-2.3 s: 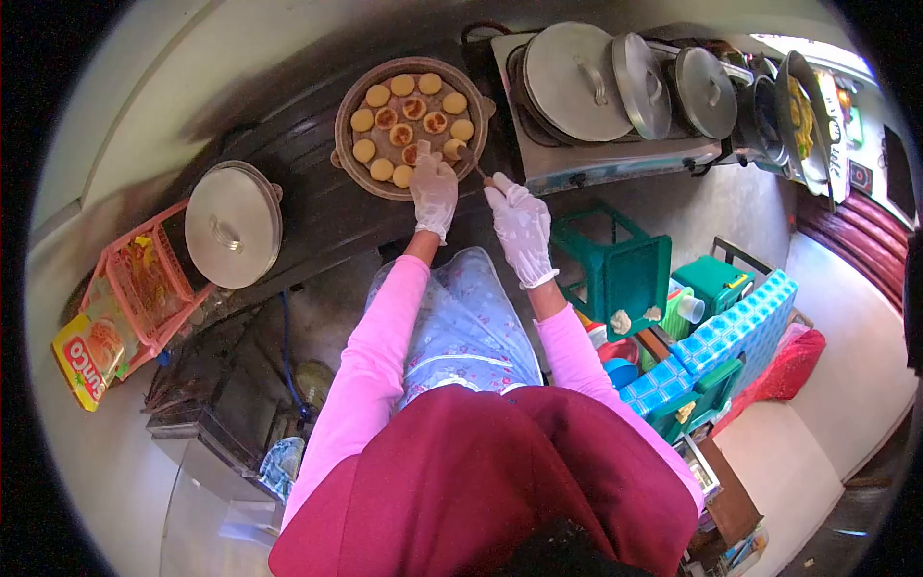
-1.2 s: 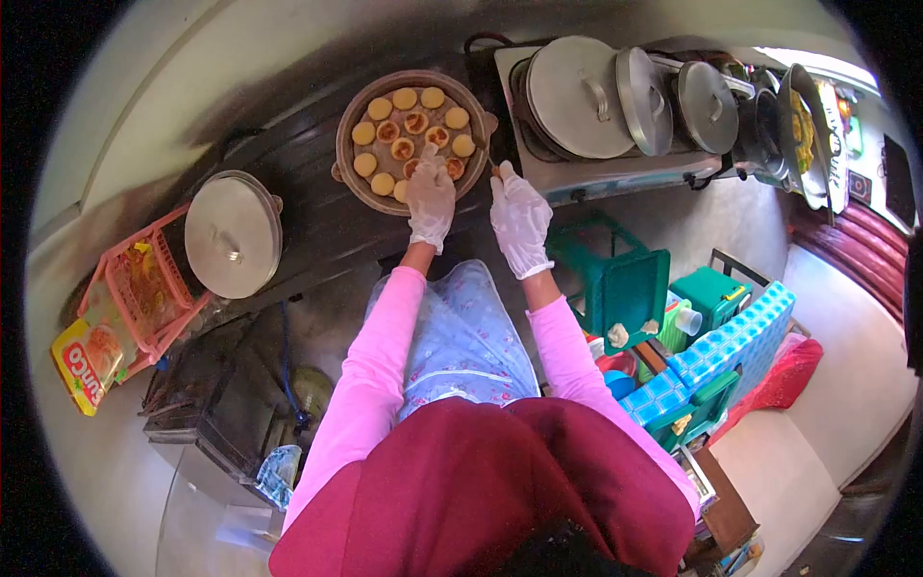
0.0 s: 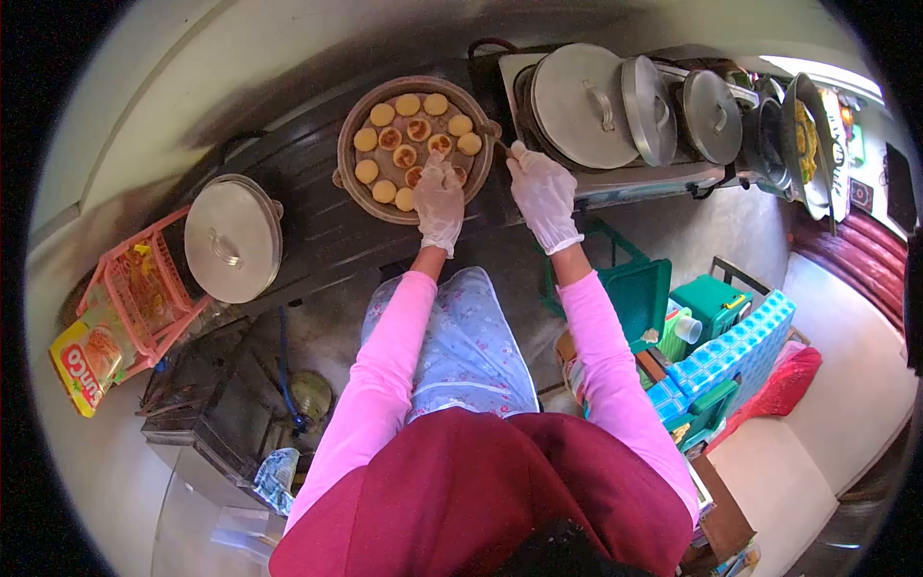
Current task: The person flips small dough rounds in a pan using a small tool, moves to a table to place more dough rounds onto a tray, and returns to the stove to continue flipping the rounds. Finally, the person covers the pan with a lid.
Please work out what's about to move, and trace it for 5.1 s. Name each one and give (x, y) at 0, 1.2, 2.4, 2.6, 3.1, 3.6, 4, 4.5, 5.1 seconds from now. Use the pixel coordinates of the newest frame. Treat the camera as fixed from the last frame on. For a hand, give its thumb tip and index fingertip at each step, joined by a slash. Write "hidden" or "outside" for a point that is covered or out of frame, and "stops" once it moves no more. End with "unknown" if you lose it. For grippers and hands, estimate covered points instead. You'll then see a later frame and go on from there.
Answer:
small metal spatula: (499, 143) (485, 160) (473, 149) (470, 144) (472, 124) (456, 113) (445, 126) (433, 120) (414, 116)
left hand: (450, 169)/(445, 160) (460, 167)/(455, 168) (425, 133)/(422, 140) (424, 124)/(421, 132) (427, 128)/(422, 122) (393, 131)/(390, 137) (397, 121)/(396, 128) (399, 120)/(395, 125) (368, 119)/(366, 119)
right hand: (509, 163)/(516, 155) (492, 184)/(500, 176) (479, 176)/(487, 164) (480, 162)/(487, 150) (482, 145)/(489, 134) (465, 137)/(470, 124) (457, 149)/(464, 137) (449, 143)/(451, 133) (423, 137)/(431, 126)

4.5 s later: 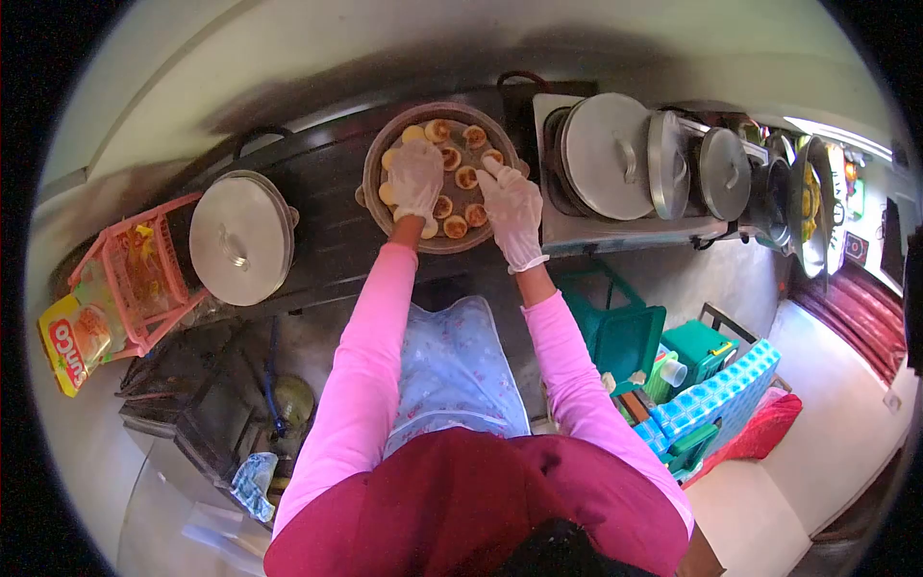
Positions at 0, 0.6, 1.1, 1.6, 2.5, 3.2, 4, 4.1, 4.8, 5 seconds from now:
small metal spatula: (469, 154) (451, 147) (436, 161) (419, 167) (411, 192) (414, 205) (421, 232) (437, 235) (446, 248) (448, 240)
left hand: (432, 147)/(427, 151) (402, 141)/(399, 140) (384, 157)/(378, 147) (386, 183)/(380, 172) (370, 204)/(365, 190) (384, 209)/(377, 188) (373, 226)/(378, 205) (379, 226)/(382, 205) (414, 240)/(404, 208) (405, 223)/(412, 201)
right hand: (482, 181)/(485, 170) (458, 171)/(466, 159) (447, 179)/(450, 171) (431, 187)/(437, 178) (416, 214)/(424, 199) (420, 224)/(424, 217) (428, 258)/(432, 240) (446, 256)/(453, 239) (460, 275)/(464, 263) (467, 271)/(472, 255)

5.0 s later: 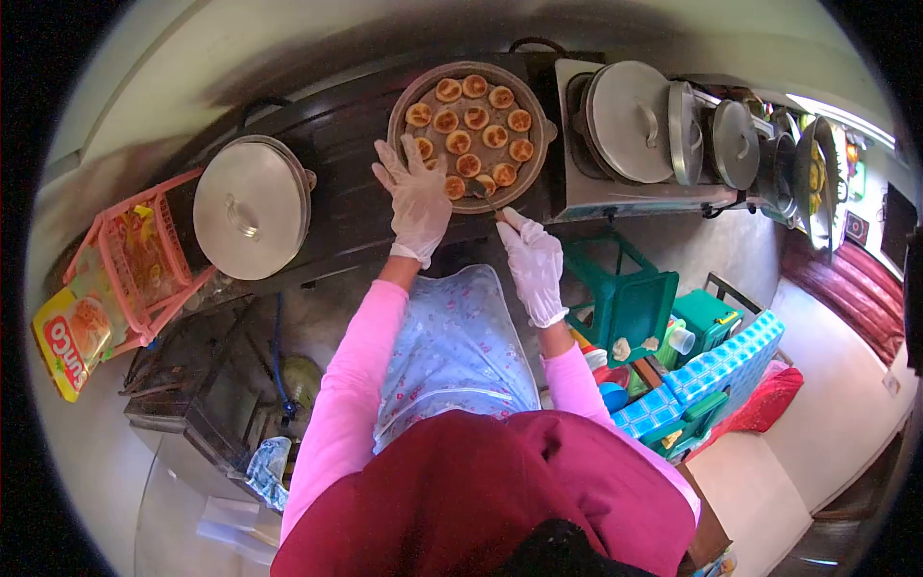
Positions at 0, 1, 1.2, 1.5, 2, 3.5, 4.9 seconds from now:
small metal spatula: (483, 196) (490, 157) (492, 165) (522, 141) (480, 113) (507, 184) (490, 145)
left hand: (434, 181)/(441, 159) (450, 173)/(441, 144) (449, 179)/(444, 142) (455, 153)/(448, 97) (450, 129)/(439, 67) (440, 241)/(436, 212) (436, 145)/(422, 122)
right hand: (504, 227)/(507, 212) (493, 180)/(500, 172) (498, 181)/(505, 171) (528, 162)/(532, 153) (480, 134)/(488, 122) (523, 213)/(525, 198) (490, 169)/(498, 156)

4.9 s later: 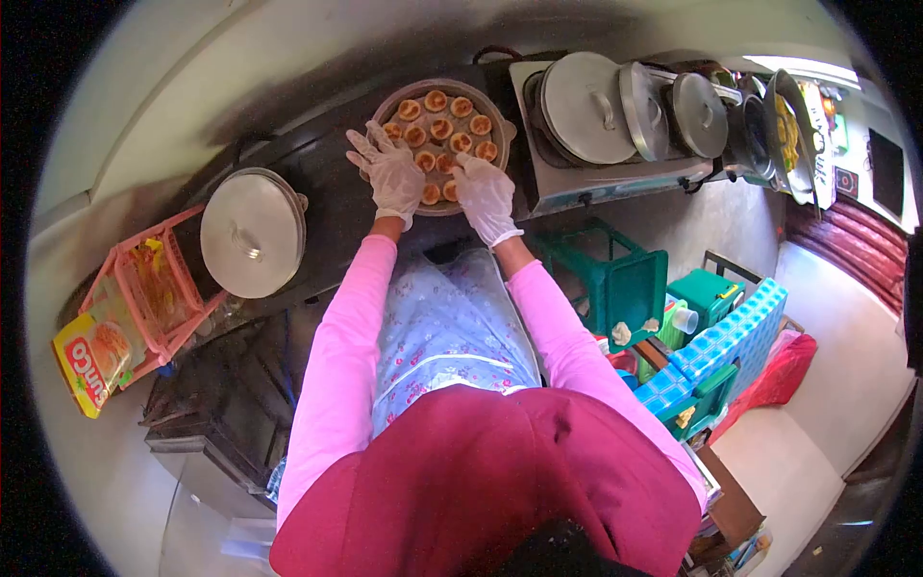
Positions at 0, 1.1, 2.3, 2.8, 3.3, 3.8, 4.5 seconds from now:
small metal spatula: (451, 150) (440, 132) (422, 177) (441, 188) (536, 135) (658, 96) (614, 68)
deep-rimmed aluminium lid: (645, 111) (645, 111) (645, 111) (645, 111) (645, 111) (641, 110) (602, 95)
left hand: (407, 158)/(392, 140) (414, 158)/(402, 148) (367, 201)/(361, 191) (377, 196)/(371, 201) (393, 249)/(389, 267) (442, 306)/(428, 290) (418, 342)/(422, 347)
right hand: (454, 171)/(460, 159) (447, 154)/(449, 142) (427, 194)/(435, 181) (441, 213)/(447, 200) (530, 185)/(533, 168) (653, 108)/(658, 121) (615, 106)/(625, 100)

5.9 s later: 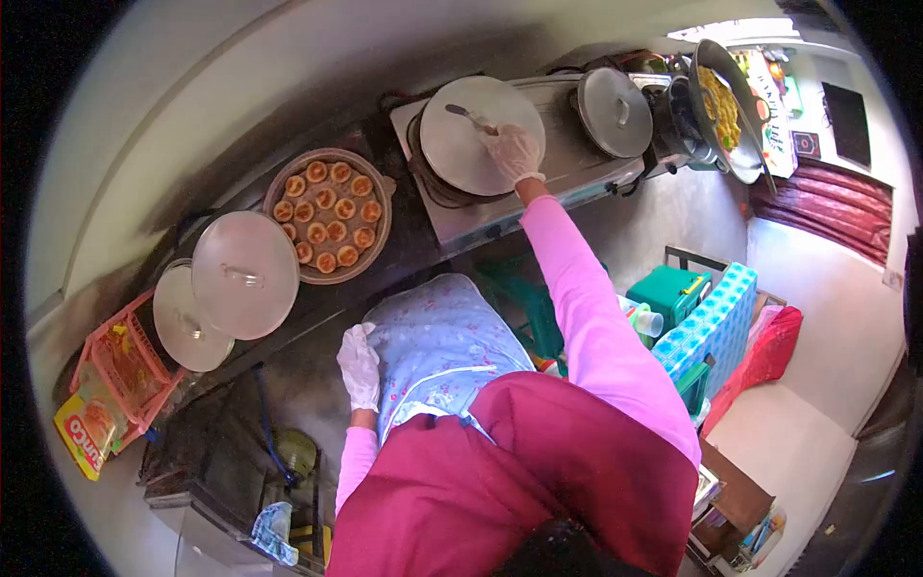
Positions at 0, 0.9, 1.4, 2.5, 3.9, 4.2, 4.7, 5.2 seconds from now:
small metal spatula: (467, 115) (518, 151) (515, 151) (488, 159) (486, 164) (511, 167) (499, 167) (516, 156)
large flat aluminium lid: (482, 136) (574, 122) stops
small dough round: hidden (499, 143) (490, 143) (484, 125) stops
left hand: (359, 327)/(371, 328) (457, 273)/(459, 291) (447, 279)/(453, 293) (436, 207)/(433, 204) (457, 159)/(448, 146) (470, 159)/(460, 141) (463, 171)/(459, 159) (487, 149)/(478, 138)
right hand: (490, 139)/(495, 134) (543, 182)/(541, 169) (525, 172)/(528, 161) (509, 178)/(501, 170) (493, 175)/(493, 169) (521, 182)/(524, 173) (520, 188)/(517, 180) (526, 172)/(527, 168)

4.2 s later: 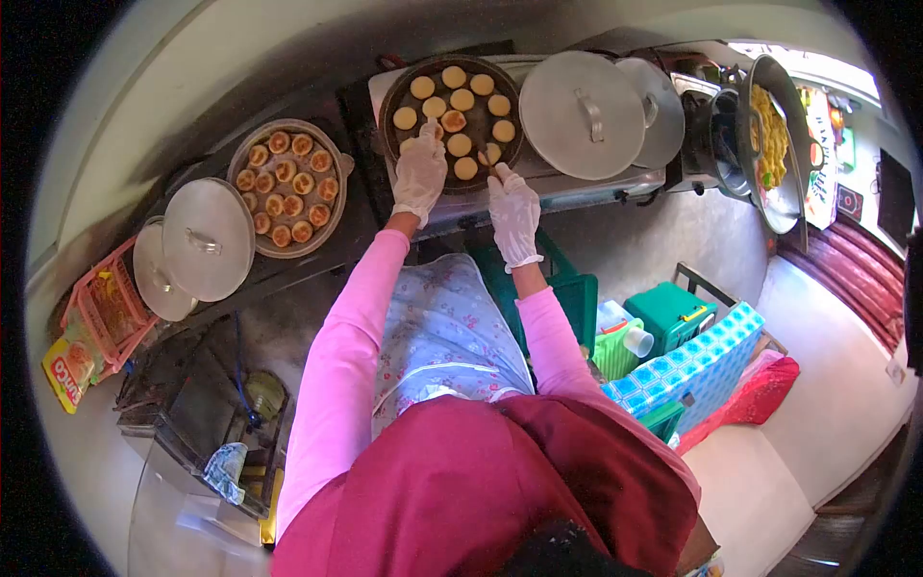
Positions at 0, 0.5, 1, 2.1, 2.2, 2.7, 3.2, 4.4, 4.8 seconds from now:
small metal spatula: (486, 159) (470, 157) (495, 146) (498, 123) (489, 115) (472, 128) (453, 118) (409, 135) (411, 138)
small dough round: (459, 144) (456, 142) hidden (476, 121) stops
small dough round: (404, 118) (404, 118) (404, 118) (404, 118) (404, 118) (404, 118) (404, 118) (385, 124) (394, 111)
left hand: (438, 144)/(431, 121) (431, 156)/(431, 141) (462, 134)/(454, 120) (455, 111)/(446, 102) (440, 122)/(432, 122) (363, 155)/(410, 140) (370, 297)/(378, 311) (333, 309)/(347, 301) (337, 309)/(349, 302)
right hand: (493, 179)/(501, 168) (489, 187)/(491, 176) (502, 168)/(506, 163) (505, 150)/(508, 149) (501, 147)/(503, 149) (480, 144)/(479, 141) (462, 139)/(465, 127) (415, 157)/(421, 143) (420, 164)/(423, 148)

